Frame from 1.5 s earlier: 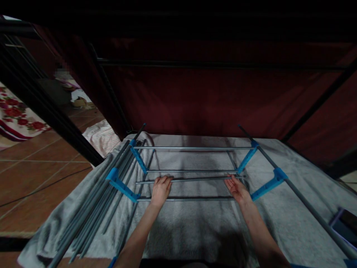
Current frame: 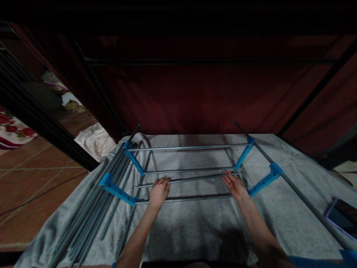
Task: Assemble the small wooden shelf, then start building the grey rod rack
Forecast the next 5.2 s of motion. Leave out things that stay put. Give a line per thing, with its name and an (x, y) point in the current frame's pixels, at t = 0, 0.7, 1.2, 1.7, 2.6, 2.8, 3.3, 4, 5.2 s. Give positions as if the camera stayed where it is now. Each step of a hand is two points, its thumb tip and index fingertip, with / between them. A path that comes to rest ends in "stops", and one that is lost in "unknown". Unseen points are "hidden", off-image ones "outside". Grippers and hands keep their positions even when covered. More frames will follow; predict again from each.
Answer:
left hand: (168, 184)/(171, 182) (167, 184)/(169, 180) (163, 183)/(166, 180) (163, 184)/(164, 182) (164, 182)/(165, 179) (165, 182)/(165, 179) (165, 182)/(165, 178) (164, 182)/(164, 178) (161, 182)/(163, 179)

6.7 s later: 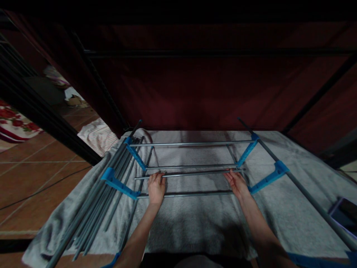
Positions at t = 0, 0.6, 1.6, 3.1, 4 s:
right hand: (231, 171)/(234, 173) (231, 172)/(233, 172) (230, 171)/(232, 172) (231, 160)/(233, 163) (231, 160)/(234, 162)

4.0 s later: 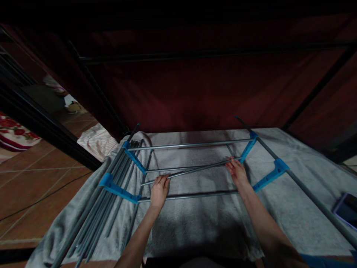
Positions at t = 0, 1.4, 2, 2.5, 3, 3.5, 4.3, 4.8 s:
left hand: (168, 180)/(170, 176) (169, 180)/(170, 175) (168, 180)/(171, 175) (167, 178)/(170, 173) (167, 176)/(170, 171) (165, 180)/(166, 176) (151, 177)/(152, 175) (151, 172)/(150, 173)
right hand: (231, 160)/(234, 161) (224, 170)/(221, 166) (224, 171)/(223, 167) (222, 171)/(219, 163) stops

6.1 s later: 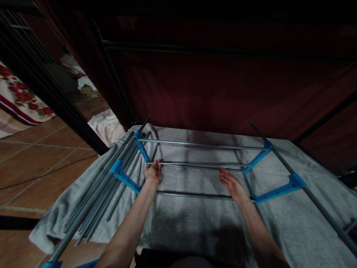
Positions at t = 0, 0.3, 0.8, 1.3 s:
right hand: (227, 176)/(223, 170) (226, 176)/(223, 171) (221, 177)/(219, 174) (206, 181)/(200, 176)

